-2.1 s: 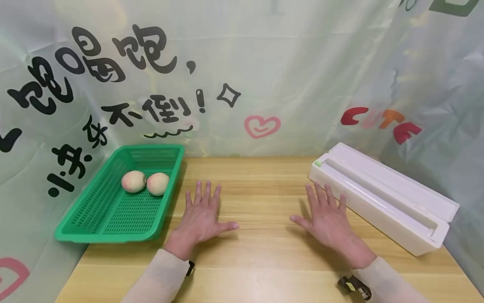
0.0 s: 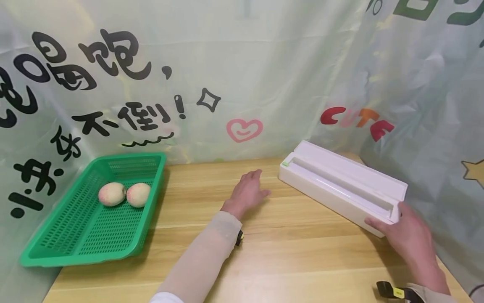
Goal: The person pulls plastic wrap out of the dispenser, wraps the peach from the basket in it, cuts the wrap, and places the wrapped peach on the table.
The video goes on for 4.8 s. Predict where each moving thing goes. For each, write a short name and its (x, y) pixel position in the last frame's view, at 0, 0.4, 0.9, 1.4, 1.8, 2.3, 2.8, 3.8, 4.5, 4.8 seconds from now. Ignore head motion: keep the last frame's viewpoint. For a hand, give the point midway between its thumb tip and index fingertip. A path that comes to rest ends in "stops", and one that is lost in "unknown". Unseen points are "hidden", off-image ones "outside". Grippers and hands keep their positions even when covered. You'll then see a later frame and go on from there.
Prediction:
white plastic wrap dispenser: (341, 189) (317, 187) (304, 183) (286, 181) (266, 178) (251, 174) (246, 171) stops
left hand: (270, 181) (262, 179) (259, 181) (243, 186) (225, 187) (210, 185) (207, 181) (208, 173) stops
right hand: (388, 213) (365, 204) (353, 194) (332, 187) (311, 180) (296, 175) (290, 169) (287, 167) (287, 174) (287, 173)

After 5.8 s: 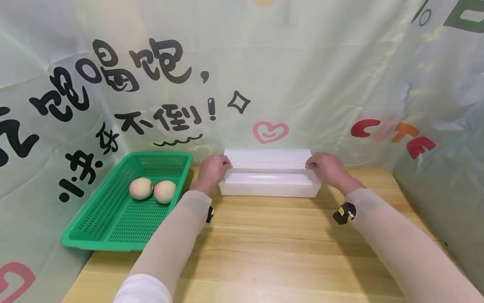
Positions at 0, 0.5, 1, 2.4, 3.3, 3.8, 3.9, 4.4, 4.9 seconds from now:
clear plastic wrap sheet: (269, 170) (270, 165) (271, 161) (274, 145) (276, 141) (278, 152) (278, 157) (285, 204) (280, 231)
left hand: (235, 167) (235, 156) (234, 145) (230, 113) (225, 104) (217, 130) (218, 141) (230, 244) (223, 283)
right hand: (312, 167) (314, 156) (318, 146) (332, 112) (345, 98) (361, 124) (365, 134) (386, 200) (367, 285)

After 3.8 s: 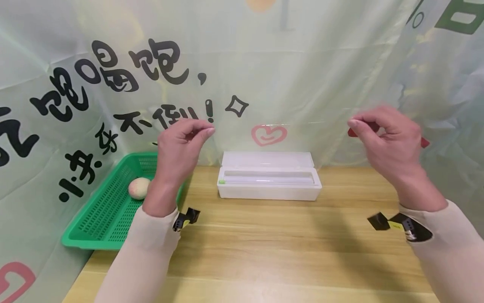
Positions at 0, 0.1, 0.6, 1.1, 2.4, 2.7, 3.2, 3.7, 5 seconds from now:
clear plastic wrap sheet: (275, 151) (276, 155) (283, 201) (277, 228) (271, 240) stops
left hand: (216, 129) (216, 139) (229, 240) (222, 280) (236, 266) (241, 235) (242, 234) (238, 235) (179, 173)
right hand: (356, 123) (360, 133) (381, 197) (363, 279) (330, 280) (309, 234) (306, 233) (306, 238) (303, 234)

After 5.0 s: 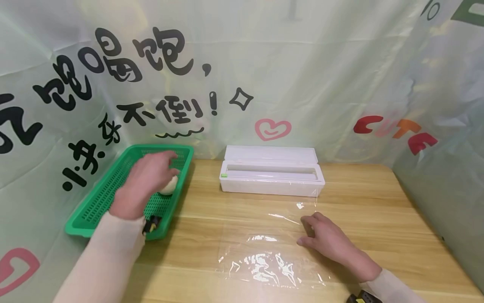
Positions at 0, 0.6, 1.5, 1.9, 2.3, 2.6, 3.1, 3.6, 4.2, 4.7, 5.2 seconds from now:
pink and cream peach: (168, 184) (167, 184) (163, 187) (162, 176) (165, 163) (178, 161) (232, 195) (267, 242) (271, 250) (272, 256) (272, 257)
left hand: (182, 166) (174, 179) (167, 187) (163, 174) (171, 161) (182, 158) (238, 194) (272, 243) (278, 254) (279, 261) (251, 281)
right hand: (305, 230) (305, 231) (305, 232) (305, 232) (305, 232) (305, 232) (306, 231) (305, 232) (306, 232) (306, 231) (304, 249)

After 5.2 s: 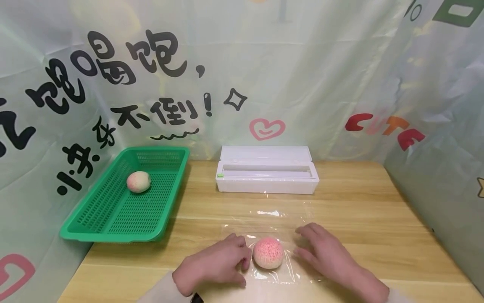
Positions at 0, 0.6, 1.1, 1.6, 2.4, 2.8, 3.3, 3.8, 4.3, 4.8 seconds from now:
pink and cream peach: (268, 253) (268, 253) (268, 254) (271, 251) (267, 235) (268, 231) (265, 225) (266, 219) (268, 212) (264, 208)
clear plastic wrap sheet: (268, 233) (268, 233) (268, 232) (268, 225) (267, 219) (269, 216) (267, 213) (267, 209) (268, 202) (266, 200)
left hand: (249, 279) (251, 270) (264, 264) (274, 252) (271, 229) (270, 225) (252, 217) unknown
right hand: (300, 245) (296, 276) (297, 270) (299, 265) (303, 225) (271, 238) (271, 229) (270, 219) (267, 212) (279, 196)

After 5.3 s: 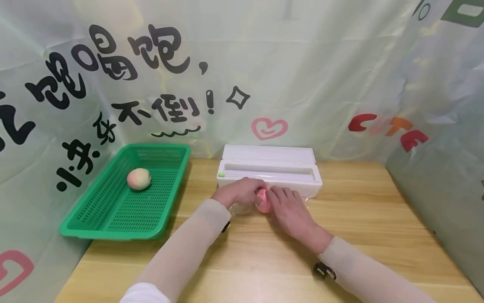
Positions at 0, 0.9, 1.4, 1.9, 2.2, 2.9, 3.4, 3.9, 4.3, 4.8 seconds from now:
clear plastic wrap sheet: (265, 197) (264, 195) (268, 195) (267, 193) (267, 193) (260, 194) (259, 195) (258, 195) (258, 195) (254, 196)
left hand: (268, 198) (232, 187) (272, 195) (271, 196) (270, 197) (228, 173) stops
right hand: (274, 202) (271, 200) (272, 197) (274, 198) (273, 198) (272, 199) (270, 198) (264, 196) (265, 197) (255, 185)

